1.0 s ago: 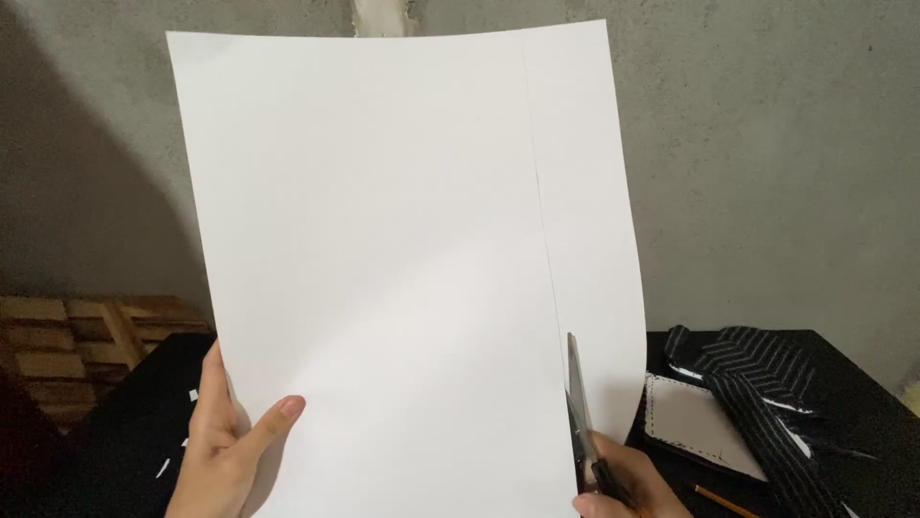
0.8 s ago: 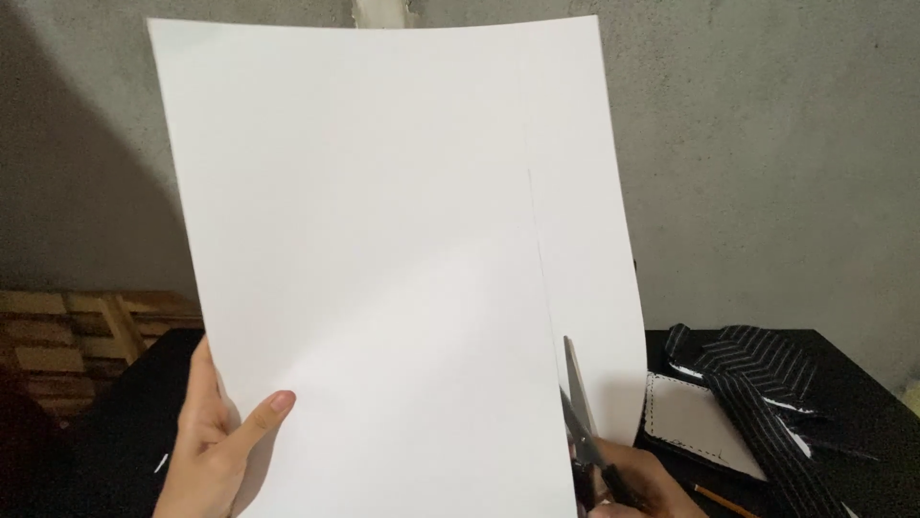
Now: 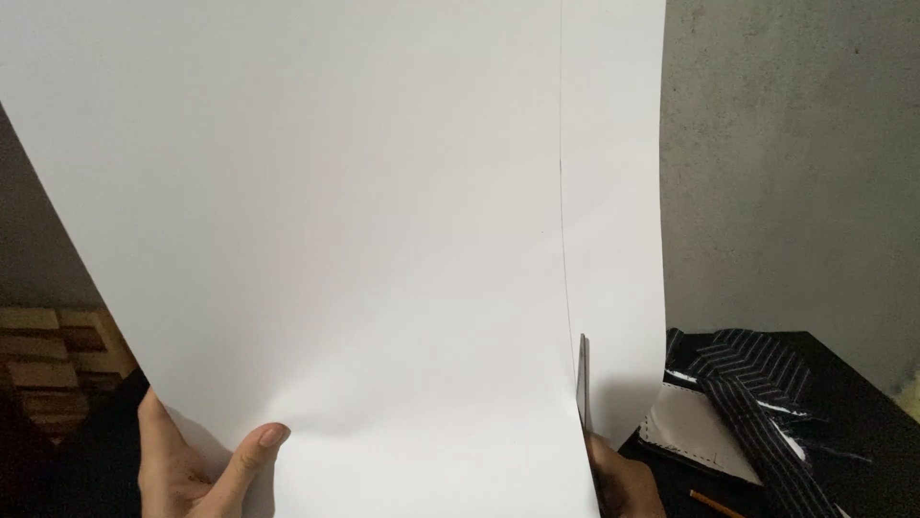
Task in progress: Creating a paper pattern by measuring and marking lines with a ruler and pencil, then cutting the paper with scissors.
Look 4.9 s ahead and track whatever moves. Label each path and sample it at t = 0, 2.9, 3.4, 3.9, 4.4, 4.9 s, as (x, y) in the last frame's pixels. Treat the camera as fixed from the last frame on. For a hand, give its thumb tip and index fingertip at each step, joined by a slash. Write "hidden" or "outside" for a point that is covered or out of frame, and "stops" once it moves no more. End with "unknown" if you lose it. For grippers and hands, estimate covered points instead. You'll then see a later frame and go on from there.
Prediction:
large white paper sheet: (359, 259) (363, 261) (324, 309) (324, 324) (318, 324) (315, 324)
orange-handled scissors: (586, 424) (584, 400) (554, 422) (543, 427) stops
left hand: (275, 419)/(191, 350) (285, 451)/(232, 392) (241, 427)/(205, 378) (248, 422)/(235, 380) (248, 421)/(237, 378) (242, 425)/(235, 387)
right hand: (574, 472)/(569, 431) (561, 476)/(559, 412) (550, 488)/(540, 437) (533, 501)/(528, 440) (537, 501)/(532, 441) (530, 508)/(524, 447)

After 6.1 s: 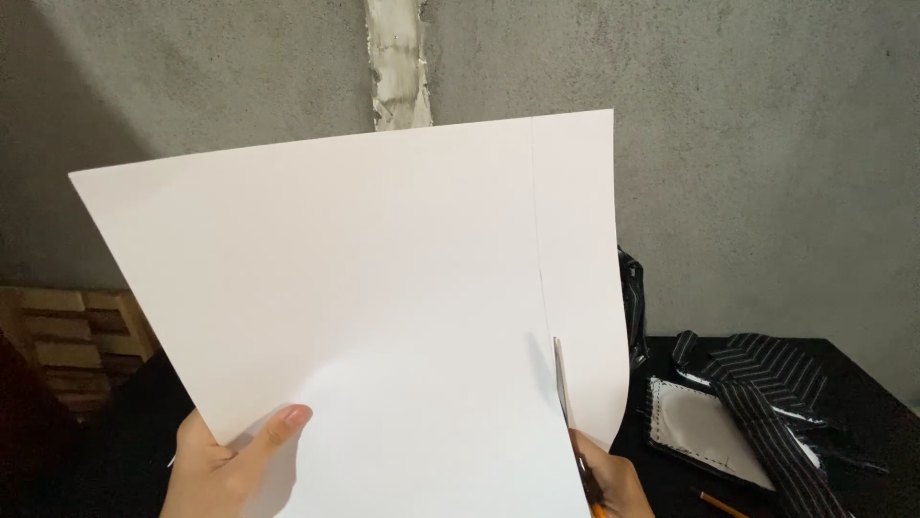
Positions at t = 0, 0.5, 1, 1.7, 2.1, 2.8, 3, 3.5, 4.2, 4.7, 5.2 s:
large white paper sheet: (381, 324) (377, 323) (393, 332) (398, 335) (378, 351) (387, 360) (387, 361) (390, 361) (428, 377) (445, 392) (427, 379)
orange-handled scissors: (569, 424) (567, 427) (573, 423) (572, 423) (560, 426) (567, 420) (568, 421) (565, 418) (578, 420) (599, 414) (593, 418)
left hand: (296, 414)/(285, 366) (295, 414)/(287, 371) (303, 417)/(289, 366) (310, 416)/(305, 375) (289, 406)/(286, 378) (302, 414)/(292, 371) (302, 415)/(294, 375) (305, 413)/(296, 371) (349, 390)/(339, 355) (362, 393)/(347, 349) (342, 402)/(320, 346)
right hand: (547, 482)/(550, 423) (547, 480)/(544, 433) (550, 484)/(556, 422) (542, 473)/(543, 435) (547, 488)/(542, 453) (556, 477)/(552, 426) (556, 473)/(549, 427) (549, 476)/(544, 453) (550, 477)/(558, 410) (573, 418)/(547, 396) (577, 417)/(561, 418)

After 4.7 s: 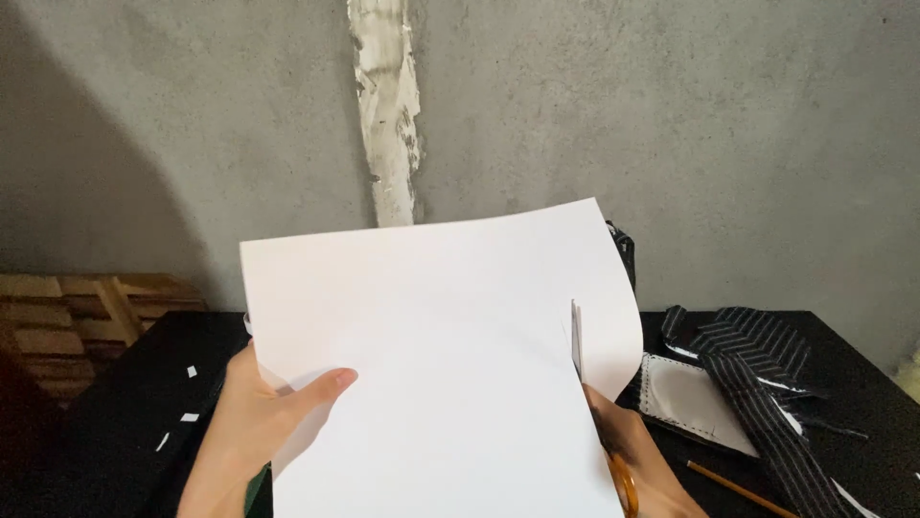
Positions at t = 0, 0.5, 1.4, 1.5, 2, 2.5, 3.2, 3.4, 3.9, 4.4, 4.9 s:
large white paper sheet: (431, 374) (413, 361) (410, 355) (410, 357) (403, 354) (413, 359) (408, 358) (422, 362) (420, 351) stops
orange-handled scissors: (585, 391) (580, 396) (576, 391) (574, 390) (570, 391) (576, 388) (575, 385) (585, 378) (583, 374) (593, 371) (594, 367)
left hand: (347, 377)/(330, 333) (325, 387)/(302, 330) (323, 384)/(297, 324) (323, 384)/(297, 324) (317, 387)/(297, 333) (326, 397)/(311, 345) (329, 398)/(317, 345) (339, 401)/(325, 347) (342, 396)/(323, 348) (352, 403)/(310, 359) (350, 406)/(330, 358)
right hand: (559, 396)/(534, 375) (563, 395)/(548, 396) (550, 443)/(548, 387) (550, 440)/(551, 385) (549, 440)/(538, 419) (551, 429)/(550, 384) (558, 434)/(557, 382) (560, 429)/(561, 371) (564, 416)/(559, 374) (565, 414)/(565, 372) (559, 413)/(561, 365)

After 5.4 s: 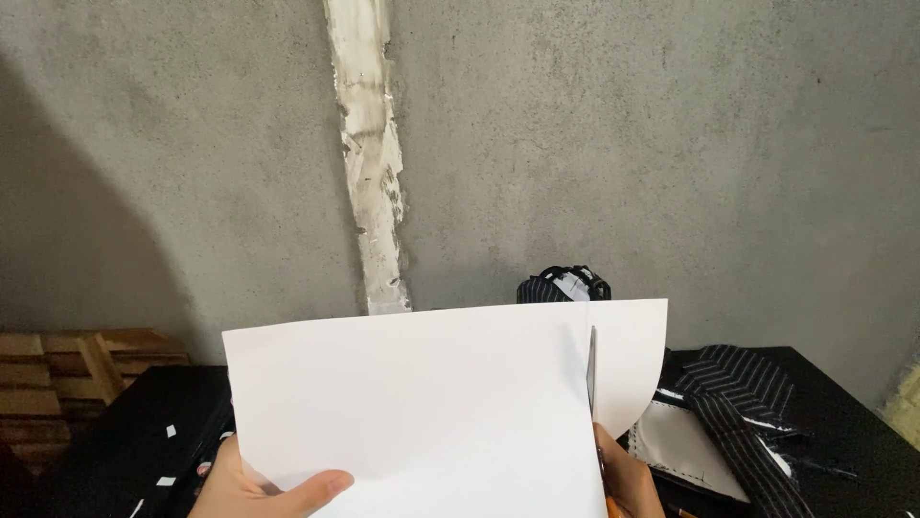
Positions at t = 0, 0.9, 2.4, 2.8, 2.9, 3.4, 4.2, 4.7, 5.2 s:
large white paper sheet: (424, 417) (427, 420) (430, 424) (430, 424) (431, 424) (439, 431) (212, 457) (187, 491) outside
orange-handled scissors: (594, 417) hidden hidden hidden hidden (613, 415) (581, 455) (577, 460) (627, 427)
left hand: (344, 477)/(334, 415) (347, 486)/(339, 415) (361, 486)/(347, 424) (360, 490)/(349, 426) (359, 490)/(345, 425) (361, 489)/(352, 424) (101, 448)/(66, 472) unknown

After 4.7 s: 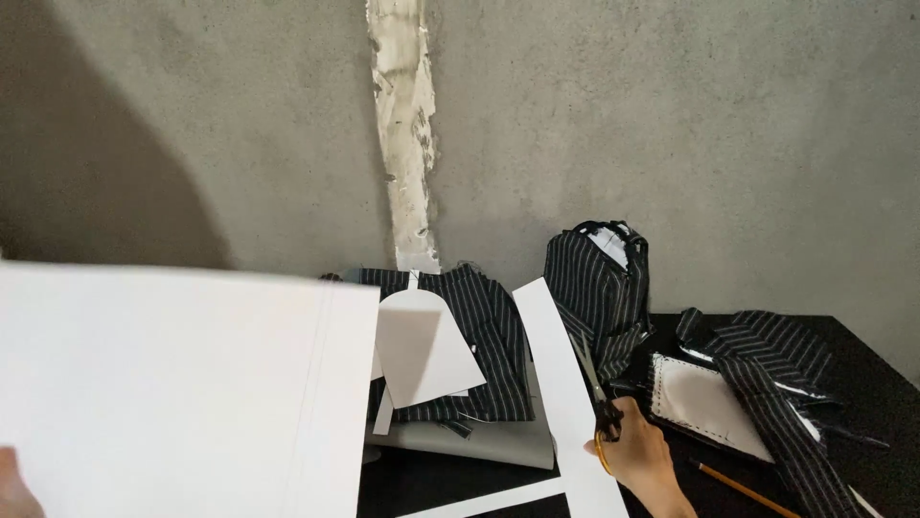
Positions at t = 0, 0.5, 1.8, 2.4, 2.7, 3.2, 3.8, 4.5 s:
large white paper sheet: (241, 410) (218, 442) (164, 488) stops
orange-handled scissors: (604, 410) (724, 406) (778, 485) (657, 472) (692, 501) outside stops
wide white paper strip: (566, 400) (566, 400) (503, 451) (477, 435) (479, 409) (483, 414) (558, 436) (575, 438)
right hand: (588, 445)/(615, 408) (604, 399)/(633, 376) (690, 473)/(685, 458) (677, 490)/(669, 453) (683, 482)/(671, 459) (665, 483)/(661, 449) (776, 458)/(779, 430) (799, 458)/(803, 444)

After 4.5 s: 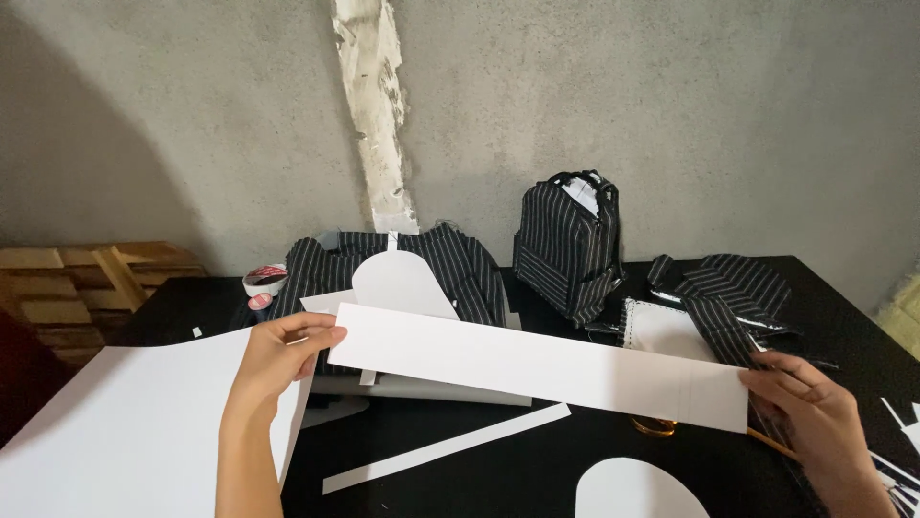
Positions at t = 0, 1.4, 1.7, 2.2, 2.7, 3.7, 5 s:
wide white paper strip: (539, 367) (489, 387) (460, 391) (622, 448) (624, 447) (495, 374) (514, 418)
black pinstriped fabric strip: (733, 348) (561, 328) (471, 344) (465, 356) (459, 345) (557, 264) (727, 354)
left hand: (342, 333)/(341, 324) (321, 278)/(372, 275) (380, 306)/(367, 269) (375, 310)/(377, 265) (365, 298)/(353, 253) (438, 290)/(459, 267) (399, 294)/(397, 289)
right hand: (743, 374)/(748, 362) (582, 387)/(629, 350) (478, 391)/(506, 346) (463, 418)/(491, 348) (479, 399)/(498, 326) (561, 334)/(598, 256) outside/(646, 510)

